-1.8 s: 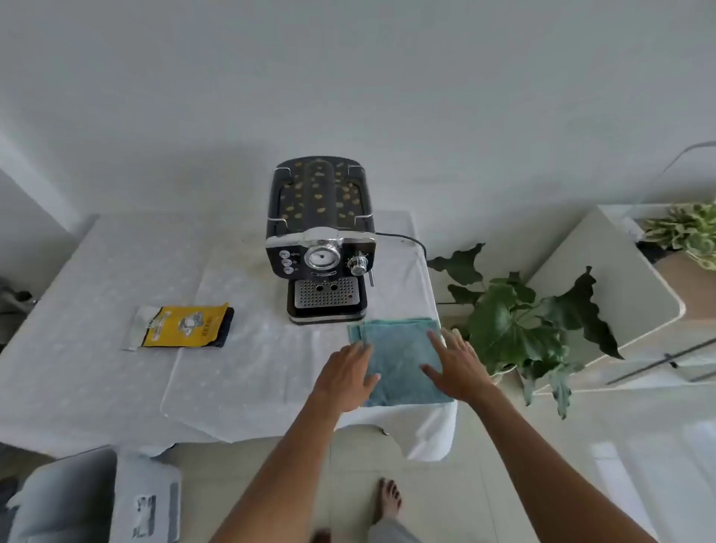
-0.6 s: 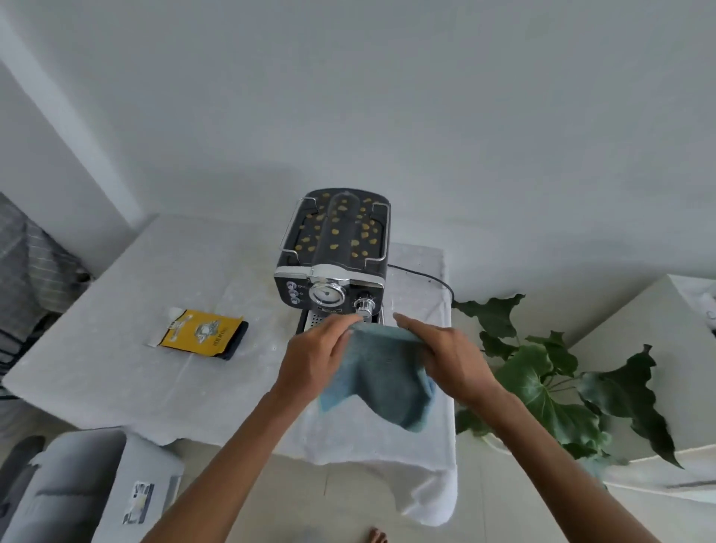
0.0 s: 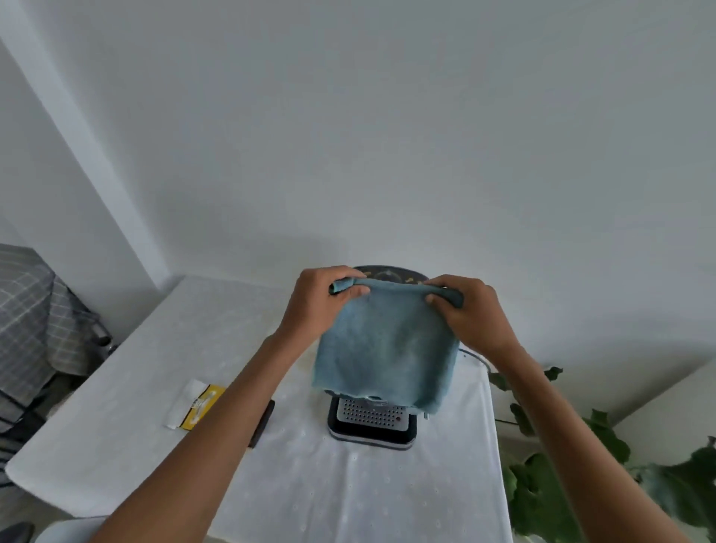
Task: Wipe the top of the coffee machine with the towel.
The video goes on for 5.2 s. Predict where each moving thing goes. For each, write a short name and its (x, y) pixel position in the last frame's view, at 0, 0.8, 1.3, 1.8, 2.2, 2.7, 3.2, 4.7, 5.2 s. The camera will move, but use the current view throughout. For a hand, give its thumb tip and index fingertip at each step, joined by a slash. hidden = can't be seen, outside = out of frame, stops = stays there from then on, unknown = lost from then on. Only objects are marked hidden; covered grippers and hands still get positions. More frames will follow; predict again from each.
teal towel: (387, 345) (382, 309) (375, 320) (373, 324) (371, 325) (373, 327) (372, 320) (391, 328) (399, 318)
left hand: (367, 289)/(363, 276) (321, 264)/(341, 261) (316, 275)/(341, 271) (318, 279)/(341, 273) (317, 273)/(339, 274) (315, 283)/(335, 277) (319, 280)/(336, 275) (342, 269)/(346, 260) (345, 270)/(346, 262)
right hand: (430, 297)/(421, 288) (343, 300)/(350, 283) (350, 321)/(347, 300) (356, 330)/(347, 307) (350, 337)/(336, 318) (347, 333)/(336, 317) (353, 344)/(342, 325) (371, 310)/(389, 281) (376, 296)/(395, 271)

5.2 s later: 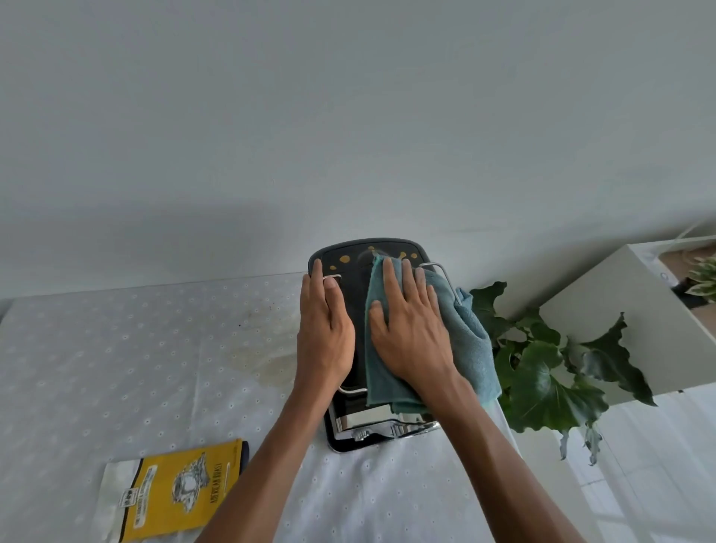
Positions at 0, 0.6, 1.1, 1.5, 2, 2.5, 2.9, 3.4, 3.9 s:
teal towel: (431, 334) (430, 341) (431, 341) (429, 332) (436, 355) (435, 354) (432, 332) (436, 362) (435, 372)
right hand: (378, 300)/(392, 256) (381, 323)/(399, 277) (378, 318)/(402, 272) (379, 307)/(401, 267) (386, 335)/(406, 286) (382, 328)/(417, 288) (393, 286)/(433, 263) (381, 343)/(409, 290) (380, 356)/(411, 303)

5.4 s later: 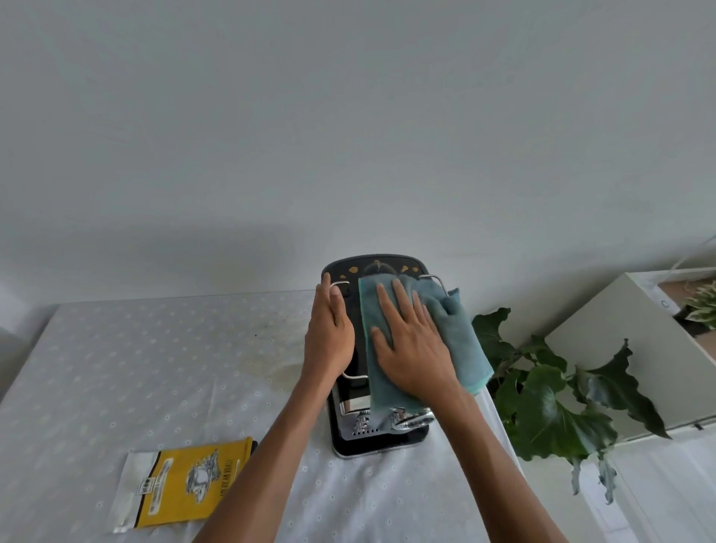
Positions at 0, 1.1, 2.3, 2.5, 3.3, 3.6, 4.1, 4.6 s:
teal towel: (422, 345) (425, 315) (406, 299) (406, 300) (403, 300) (404, 302) (416, 314) (417, 316)
left hand: (336, 287)/(328, 269) (336, 287)/(329, 269) (329, 289)/(316, 274) (330, 289)/(314, 274) (329, 291)/(320, 281) stops
right hand: (375, 325)/(384, 282) (379, 285)/(391, 268) (354, 270)/(334, 256) (356, 281)/(332, 271) (353, 268)/(336, 261) (359, 269)/(340, 266) (361, 276)/(358, 264) (368, 275)/(398, 259)

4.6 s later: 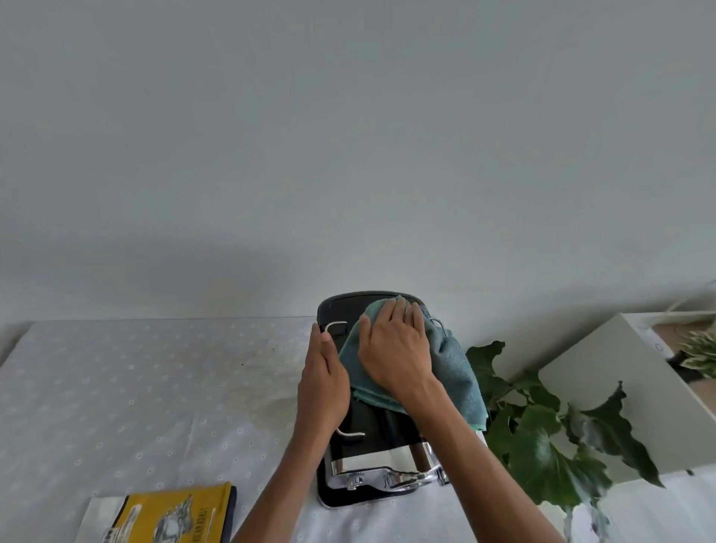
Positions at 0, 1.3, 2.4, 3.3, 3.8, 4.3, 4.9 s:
teal towel: (416, 362) (408, 343) (397, 343) (394, 337) (394, 341) (400, 344) (408, 372)
right hand: (366, 316)/(398, 299) (347, 302)/(347, 286) (338, 303)/(323, 299) (332, 302)/(317, 303) (329, 310)/(312, 309) (370, 303)/(381, 287) (380, 342)/(392, 308)

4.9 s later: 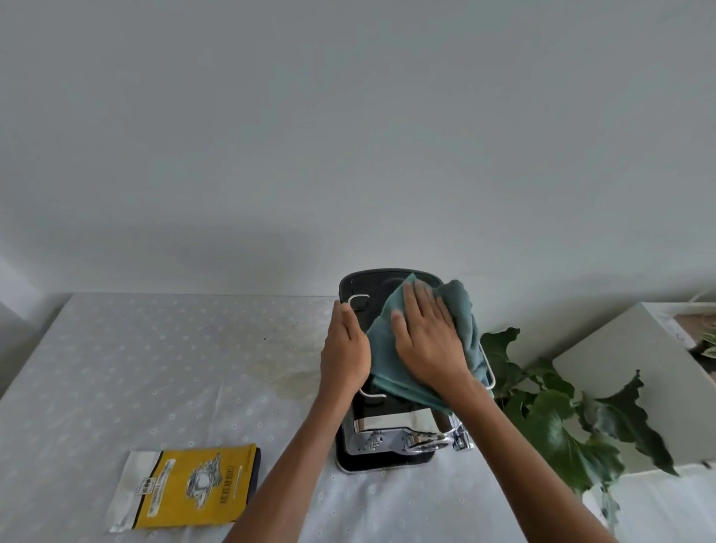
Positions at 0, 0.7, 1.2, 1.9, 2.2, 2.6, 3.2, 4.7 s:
teal towel: (427, 343) (420, 323) (425, 353) (432, 379) (425, 355) (434, 371) (417, 361) (414, 339)
left hand: (347, 305)/(339, 296) (347, 304)/(340, 298) (346, 304)/(339, 300) (352, 322)/(344, 317) (354, 322)/(334, 311) (354, 325)/(331, 311) (392, 307)/(383, 306) (372, 336)/(351, 328)
right hand: (401, 313)/(412, 283) (390, 287)/(396, 267) (391, 326)/(395, 292) (408, 369)/(395, 325) (394, 342)/(386, 306) (398, 358)/(380, 329) (448, 300)/(441, 297) (405, 321)/(415, 286)

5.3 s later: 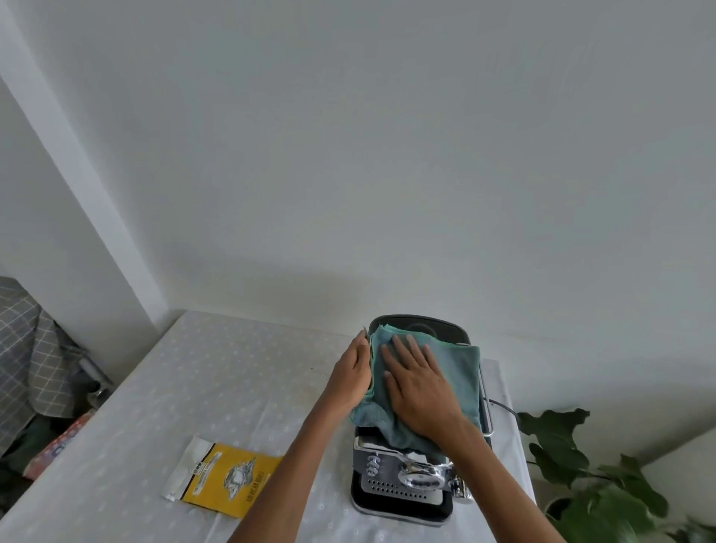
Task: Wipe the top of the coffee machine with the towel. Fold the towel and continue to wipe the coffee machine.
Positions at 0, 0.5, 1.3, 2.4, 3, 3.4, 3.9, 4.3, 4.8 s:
teal towel: (418, 386) (420, 393) (430, 372) (455, 354) (484, 458) outside outside outside outside
left hand: (365, 338)/(365, 326) (362, 333)/(364, 323) (374, 339)/(368, 323) (397, 316)/(407, 306) (409, 383)/(398, 403) outside outside outside outside/(380, 541)
right hand: (387, 368)/(385, 338) (384, 385)/(381, 348) (403, 352)/(409, 318) (514, 329)/(499, 329) (594, 417)/(566, 412) outside outside outside outside

